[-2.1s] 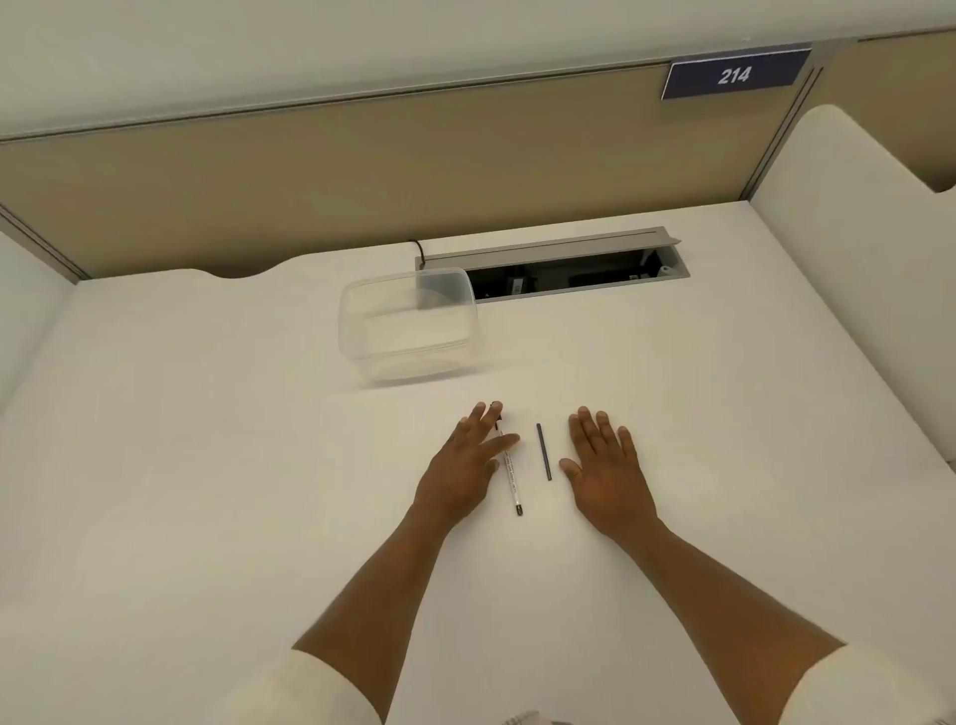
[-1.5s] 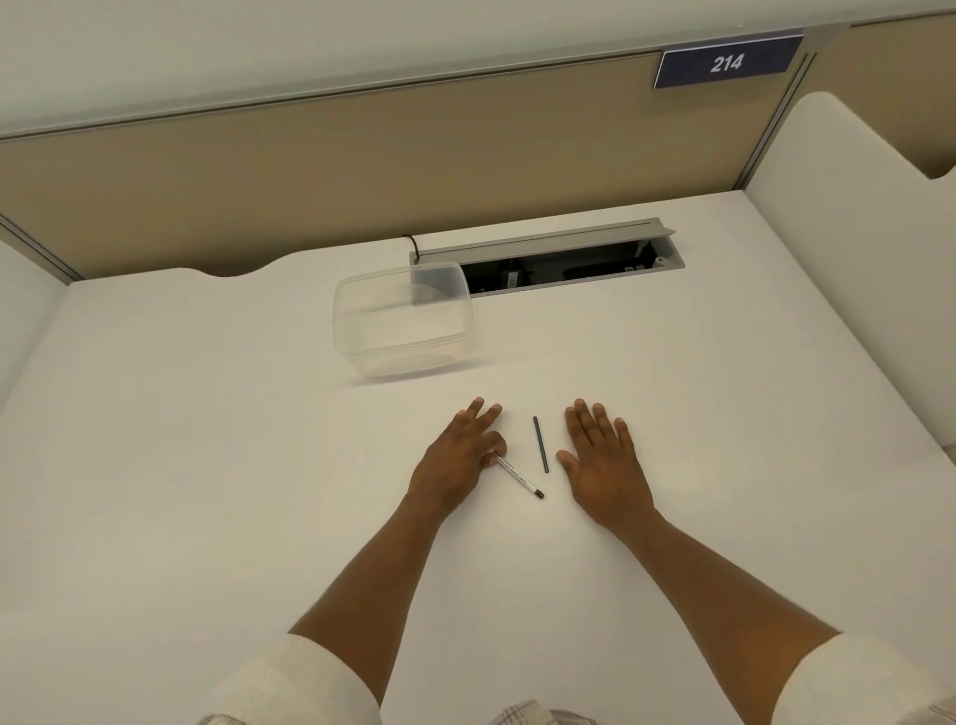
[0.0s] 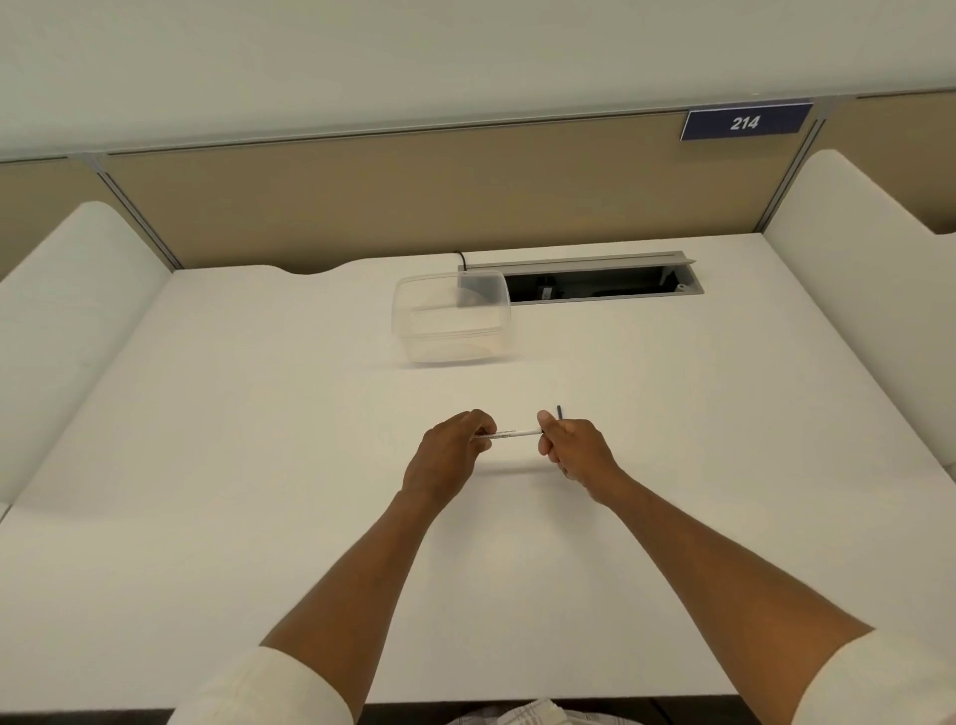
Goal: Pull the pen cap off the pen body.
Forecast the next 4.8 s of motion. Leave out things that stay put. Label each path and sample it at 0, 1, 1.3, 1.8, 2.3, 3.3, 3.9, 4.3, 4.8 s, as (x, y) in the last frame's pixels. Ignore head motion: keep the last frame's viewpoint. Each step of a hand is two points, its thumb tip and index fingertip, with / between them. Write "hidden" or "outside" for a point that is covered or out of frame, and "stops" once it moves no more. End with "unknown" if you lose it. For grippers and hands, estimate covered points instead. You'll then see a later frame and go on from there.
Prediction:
white pen tube with black tip: (496, 435) (515, 451) (521, 452) (509, 453) (508, 450) (499, 448) stops
left hand: (483, 445)/(489, 437) (498, 456)/(509, 460) (499, 455)/(515, 468) (501, 455)/(503, 455) (484, 452)/(499, 465) (474, 451)/(490, 465) (468, 453)/(488, 464) stops
right hand: (540, 412)/(544, 453) (557, 427)/(580, 456) (559, 425)/(582, 453) (553, 435)/(571, 470) (546, 430)/(560, 457) (545, 436)/(546, 449) (544, 434)/(548, 452) (540, 433)/(544, 452) (537, 431)/(542, 446)

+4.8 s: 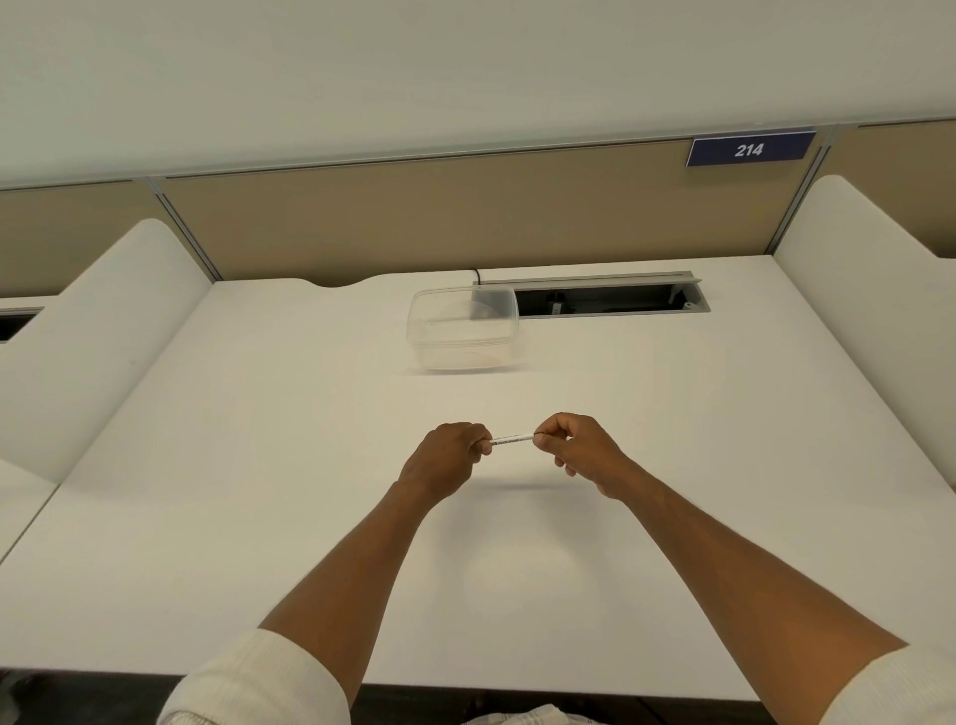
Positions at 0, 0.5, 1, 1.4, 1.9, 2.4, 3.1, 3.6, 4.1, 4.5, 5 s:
white pen tube with black tip: (494, 442) (495, 439) (487, 433) (483, 431) (478, 429) (476, 428) (480, 428) (483, 429) (490, 419) (491, 413) (488, 405)
left hand: (466, 448)/(485, 457) (467, 444)/(485, 454) (461, 440)/(478, 450) (457, 436)/(474, 446) (450, 435)/(468, 444) (450, 433)/(467, 442) (477, 434)/(481, 433) (469, 430)/(475, 441) (474, 421)/(480, 437) (469, 411)/(479, 425) (467, 406)/(477, 418)
right hand: (535, 432)/(540, 447) (535, 420)/(541, 446) (526, 420)/(531, 437) (524, 421)/(527, 430) (515, 415)/(521, 428) (512, 413)/(519, 434) (523, 419)/(522, 428) (515, 422)/(522, 439) (522, 416)/(533, 426) (521, 410)/(533, 423) (514, 389)/(532, 409)

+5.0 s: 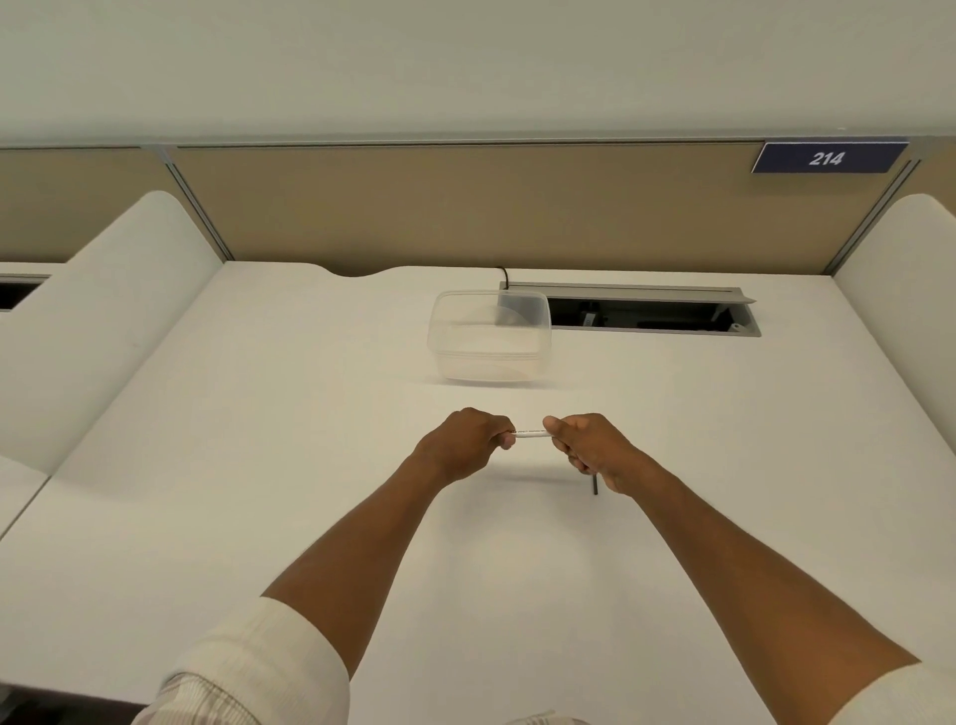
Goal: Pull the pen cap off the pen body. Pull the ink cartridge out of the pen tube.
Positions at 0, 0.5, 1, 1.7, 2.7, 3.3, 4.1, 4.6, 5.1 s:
white pen tube with black tip: (515, 433) (491, 426) (490, 429) (482, 434) (492, 441) (521, 393) (539, 414) stops
short black pen cap: hidden (559, 425) (547, 439) (550, 445) hidden hidden hidden hidden hidden
left hand: (492, 432)/(502, 446) (474, 426)/(479, 442) (478, 429)/(479, 442) (470, 432)/(470, 445) (485, 436)/(491, 431) (466, 460)/(451, 419) stops
right hand: (546, 418)/(566, 444) (572, 436)/(562, 438) (556, 452)/(554, 449) (553, 457)/(559, 457) (505, 445)/(501, 459) (516, 426)/(517, 432) (530, 448)/(523, 442) stops

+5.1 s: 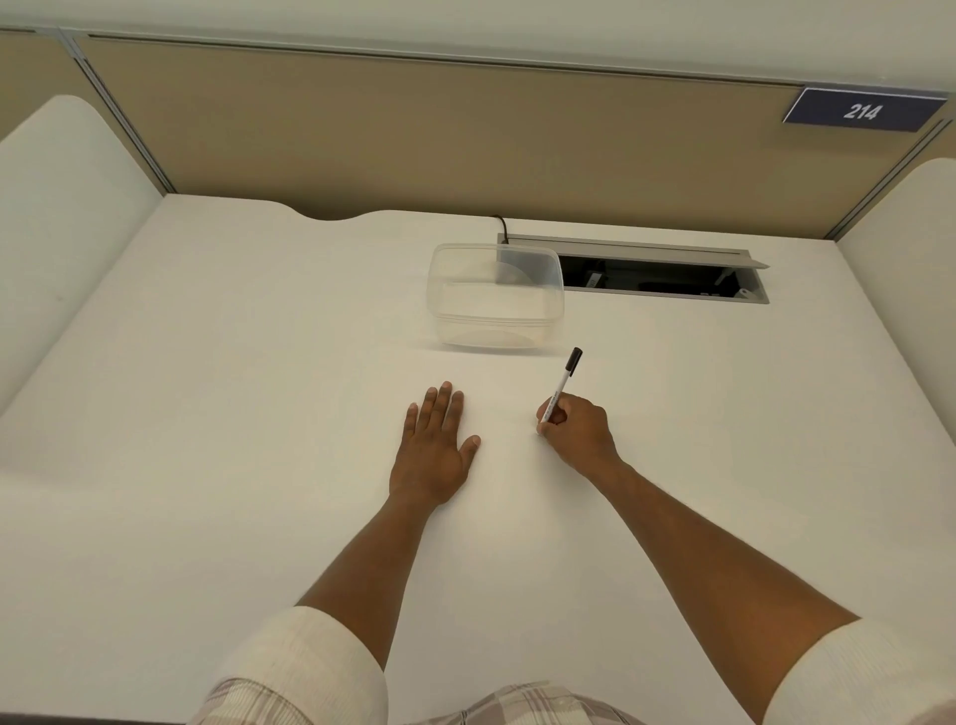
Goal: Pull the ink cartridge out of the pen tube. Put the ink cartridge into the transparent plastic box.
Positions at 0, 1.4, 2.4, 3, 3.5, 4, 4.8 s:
white pen tube with black tip: (559, 389) (556, 386) (559, 391) (538, 405) (537, 422) (537, 424) (542, 438)
blue ink cartridge: hidden (528, 441) (498, 428) (495, 426) (496, 425) (495, 426) (508, 424)
left hand: (471, 434)/(453, 390) (524, 444)/(522, 439) (485, 452)/(481, 450) (483, 451)/(480, 452) (483, 451)/(481, 453) (484, 451)/(481, 453) (486, 431)/(487, 425)
right hand: (547, 429)/(541, 424) (540, 426)/(539, 421) (561, 445)/(558, 432) (550, 458)/(548, 450) (546, 459)/(549, 445) (544, 455)/(551, 446) (528, 418)/(524, 419)

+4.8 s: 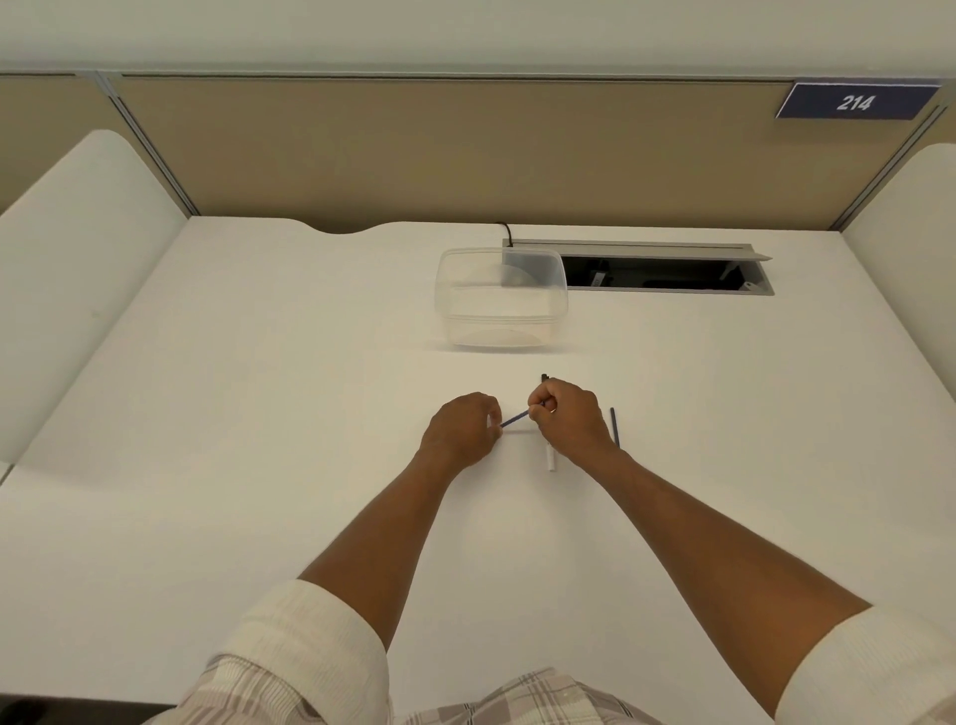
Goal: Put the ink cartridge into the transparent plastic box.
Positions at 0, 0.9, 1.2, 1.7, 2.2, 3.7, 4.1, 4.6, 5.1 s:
blue ink cartridge: (517, 417) (524, 331) (517, 294) (497, 292) (493, 303) (499, 310) stops
left hand: (496, 425)/(497, 420) (500, 399)/(479, 359) (499, 399)/(478, 359) (499, 397)/(478, 358) (499, 398)/(477, 358) (498, 398)/(478, 360) (499, 400)/(478, 361) (496, 424)/(476, 381) (493, 450)/(474, 405)
right hand: (536, 411)/(532, 412) (547, 330)/(549, 328) (535, 293)/(535, 290) (511, 285)/(508, 287) (515, 300)/(508, 303) (523, 280)/(515, 289) (557, 270)/(542, 266) (614, 348)/(602, 337) (638, 438)/(633, 419)

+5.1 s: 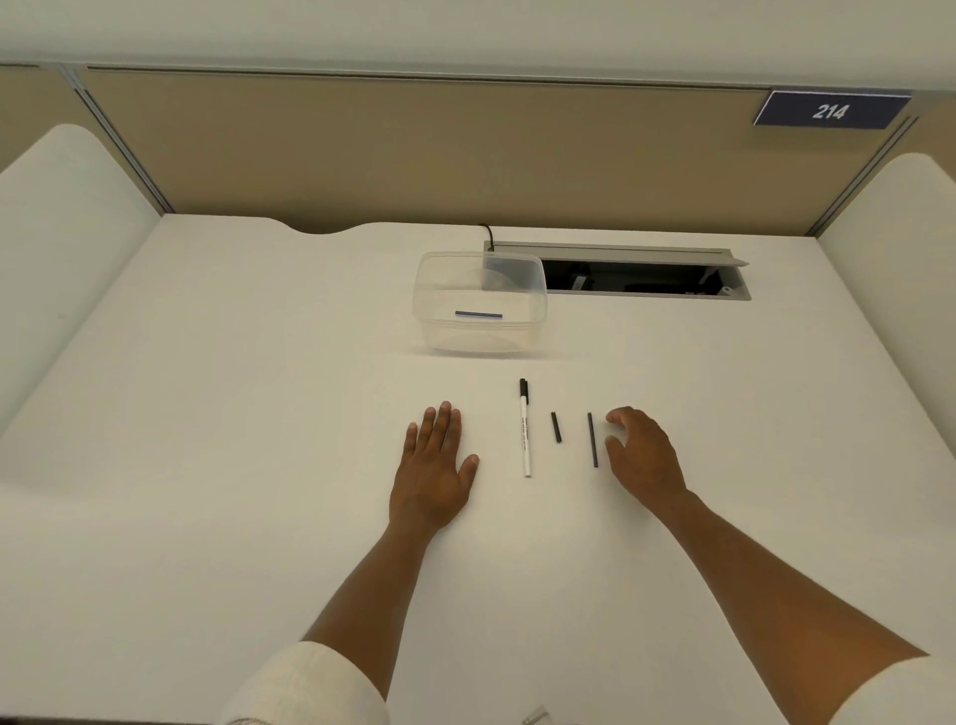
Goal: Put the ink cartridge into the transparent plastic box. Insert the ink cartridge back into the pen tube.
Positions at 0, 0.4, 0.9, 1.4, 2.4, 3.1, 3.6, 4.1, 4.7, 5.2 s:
white pen tube with black tip: (526, 428) (526, 428) (526, 428) (519, 427) (468, 451) (459, 456) (461, 462) (460, 466) stops
dark blue ink cartridge: (593, 439) (593, 439) (593, 439) (593, 439) (595, 434) (610, 453) (613, 468) (548, 474) (543, 478) (531, 476)
left hand: (469, 455)/(451, 410) (476, 477)/(459, 430) (504, 463)/(529, 425) (510, 457)/(521, 452) (495, 444)/(496, 445) (484, 452)/(487, 452) (482, 457)/(491, 454) (480, 463)/(495, 463) (479, 467)/(496, 468) (489, 469)/(503, 466)
right hand: (614, 444)/(610, 425) (608, 475)/(618, 443) (610, 475)/(616, 445) (611, 477)/(617, 447) (614, 447)/(617, 452) (643, 470)/(635, 457) (636, 480)/(628, 472) (575, 482)/(561, 483) (572, 489)/(556, 487) (551, 481)/(542, 477)

